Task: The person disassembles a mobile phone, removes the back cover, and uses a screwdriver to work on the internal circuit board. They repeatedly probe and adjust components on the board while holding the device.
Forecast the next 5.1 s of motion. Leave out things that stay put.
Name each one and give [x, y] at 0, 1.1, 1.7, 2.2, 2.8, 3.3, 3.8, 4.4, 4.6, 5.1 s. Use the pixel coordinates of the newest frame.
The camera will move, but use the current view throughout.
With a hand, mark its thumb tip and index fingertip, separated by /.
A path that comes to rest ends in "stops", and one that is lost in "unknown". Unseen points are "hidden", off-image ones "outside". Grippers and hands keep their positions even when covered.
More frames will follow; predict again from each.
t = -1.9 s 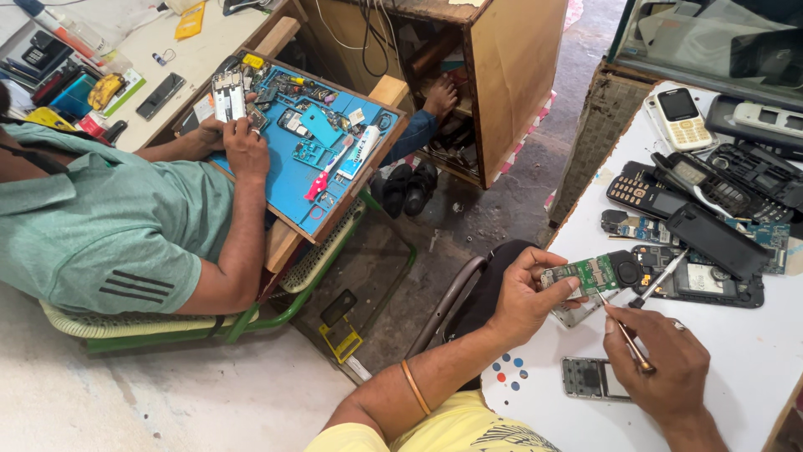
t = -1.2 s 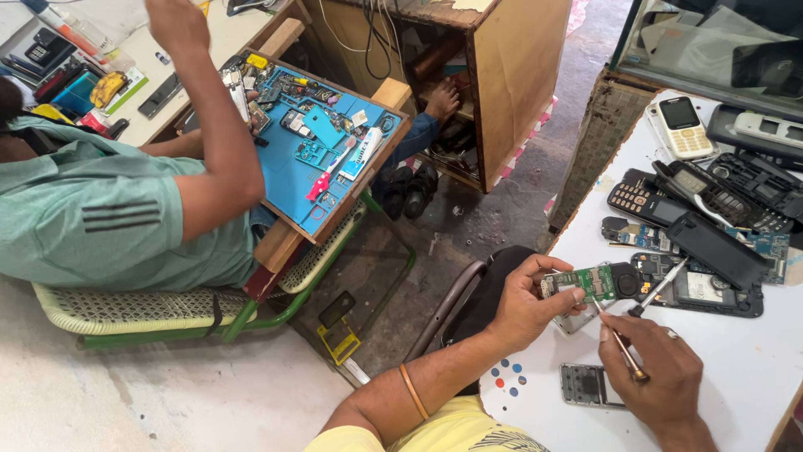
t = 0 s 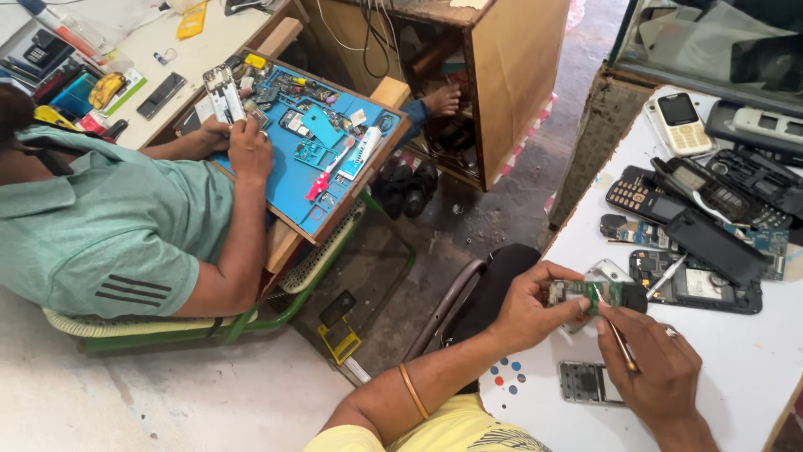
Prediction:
green phone circuit board with black speaker: [596, 295] [598, 289] [597, 278] [599, 278] [603, 286] [607, 292] [609, 292] [609, 293] [606, 288] [598, 282]
left hand: [582, 301]/[579, 279] [576, 292]/[584, 265] [572, 284]/[576, 251] [571, 286]/[569, 246] [578, 293]/[580, 262] [581, 299]/[584, 268] [584, 300]/[587, 269] [585, 300]/[588, 269] [582, 298]/[583, 266] [575, 289]/[573, 258]

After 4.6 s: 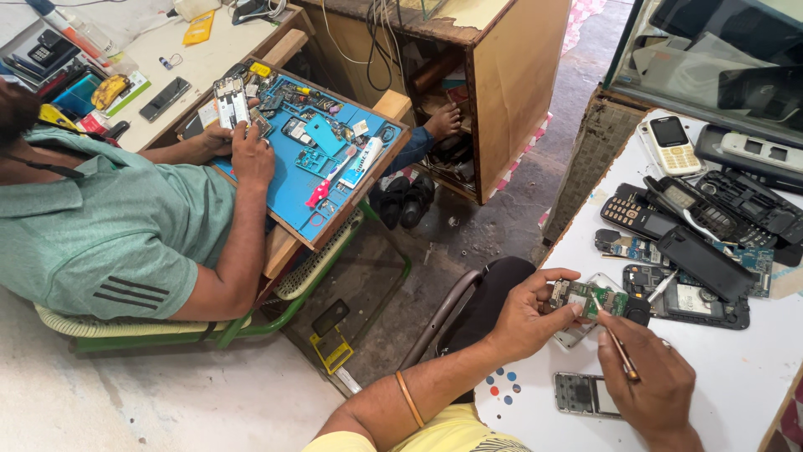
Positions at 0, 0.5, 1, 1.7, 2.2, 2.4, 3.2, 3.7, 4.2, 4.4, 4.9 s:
green phone circuit board with black speaker: [600, 299] [592, 293] [593, 297] [593, 304] [593, 299] [591, 297] [577, 289] stops
left hand: [576, 308]/[578, 278] [570, 299]/[568, 269] [570, 300]/[568, 274] [572, 310]/[574, 283] [574, 304]/[575, 279] [573, 301]/[573, 276] [562, 291]/[558, 266] [562, 291]/[558, 274] stops

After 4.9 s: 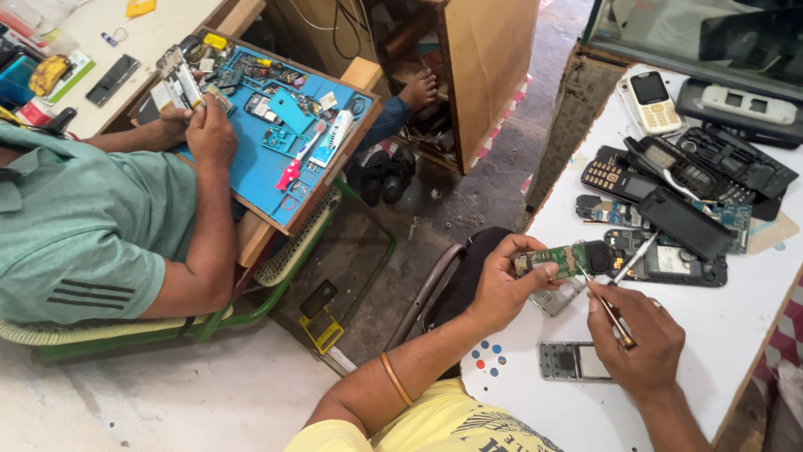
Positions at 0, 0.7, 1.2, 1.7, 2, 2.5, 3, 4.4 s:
right hand: [596, 301]/[596, 282] [601, 304]/[598, 288] [603, 302]/[600, 284] [600, 303]/[598, 288] [600, 305]/[598, 290] [599, 310]/[596, 297] [598, 306]/[595, 291] [587, 310]/[582, 297]

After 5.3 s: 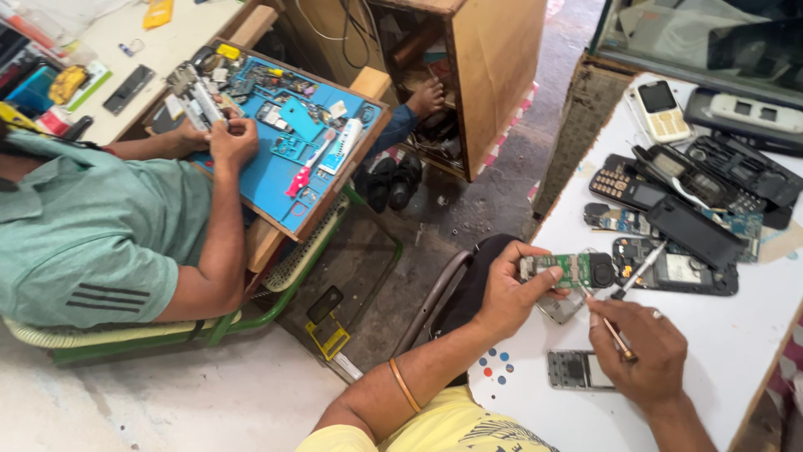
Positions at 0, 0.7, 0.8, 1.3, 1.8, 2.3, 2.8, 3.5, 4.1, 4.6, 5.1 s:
green phone circuit board with black speaker: [566, 270] [572, 275] [572, 275] [572, 276] [573, 281] [570, 279] [576, 285] [568, 275] [574, 280] [570, 295] [566, 289]
copper-handled precision screwdriver: [606, 321] [615, 320] [615, 321] [616, 323] [615, 315] [615, 318] [613, 315] [603, 324] [643, 310] [626, 327] [618, 329]
left hand: [555, 270]/[548, 257] [560, 275]/[553, 260] [560, 275]/[553, 260] [561, 275]/[553, 261] [562, 280]/[557, 265] [561, 279]/[554, 265] [567, 289]/[557, 274] [560, 277]/[550, 265] [555, 279]/[551, 264] [553, 290]/[559, 279] [555, 288]/[558, 278]
right hand: [596, 318]/[593, 302] [606, 316]/[603, 300] [607, 317]/[604, 300] [607, 317]/[604, 300] [607, 312]/[606, 294] [607, 313]/[605, 297] [604, 310]/[604, 294] [597, 320]/[593, 306] [609, 305]/[624, 285] [593, 320]/[603, 310] [583, 326]/[594, 316]

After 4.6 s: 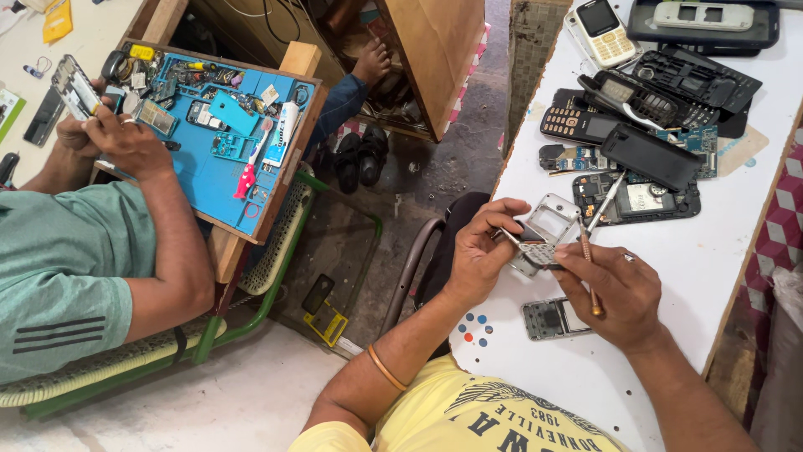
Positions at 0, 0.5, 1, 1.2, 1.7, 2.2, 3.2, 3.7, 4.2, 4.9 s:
green phone circuit board with black speaker: [532, 247] [526, 241] [554, 240] [555, 243] [554, 242] [552, 239] [561, 234] [567, 227] stops
copper-handled precision screwdriver: [588, 270] [581, 273] [623, 257] [622, 257] [621, 252] [623, 242] [627, 232] [633, 231] stops
left hand: [517, 245]/[519, 233] [517, 242]/[518, 232] [536, 252]/[535, 229] [536, 254]/[535, 230] [534, 255]/[536, 233] [533, 252]/[531, 233] [540, 276]/[544, 217] [524, 241]/[540, 209] [515, 226]/[538, 208] [514, 223]/[537, 205]
right hand: [557, 269]/[563, 257] [548, 277]/[555, 265] [588, 250]/[605, 229] [589, 249]/[607, 225] [592, 247]/[605, 223] [593, 243]/[607, 212] [607, 231]/[603, 209] [614, 227]/[613, 206] stops

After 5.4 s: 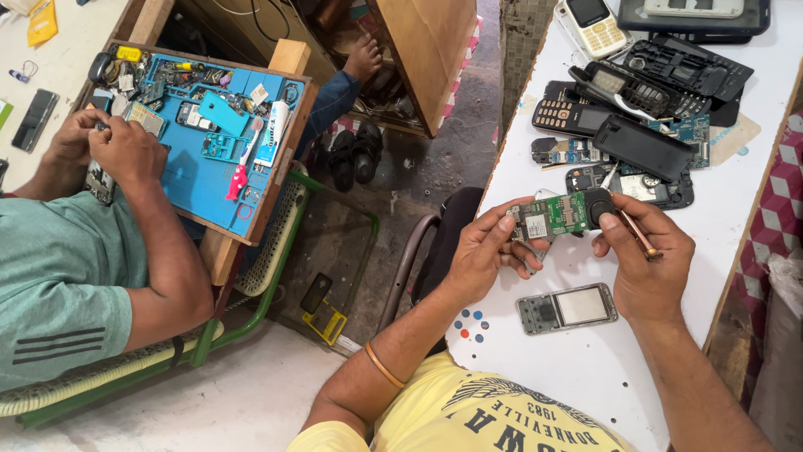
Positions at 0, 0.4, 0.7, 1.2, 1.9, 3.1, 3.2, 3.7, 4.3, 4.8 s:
green phone circuit board with black speaker: [560, 215] [560, 215] [560, 215] [558, 215] [561, 228] [534, 216] stops
copper-handled precision screwdriver: [630, 226] [630, 226] [630, 226] [628, 228] [637, 227] [623, 260] [597, 257] [587, 248] [590, 254] [593, 255]
left hand: [507, 218]/[530, 200] [507, 219]/[527, 199] [506, 219]/[526, 199] [504, 219]/[522, 198] [522, 243]/[524, 221] [504, 219]/[501, 223] [504, 219]/[499, 223] [509, 221]/[502, 224] stops
right hand: [608, 220]/[610, 198] [609, 221]/[611, 199] [608, 221]/[611, 199] [605, 223]/[610, 201] [605, 233]/[612, 231] [611, 241]/[602, 216] [592, 251]/[596, 228] [570, 239]/[571, 223] [575, 243]/[571, 230] [578, 245]/[575, 235]

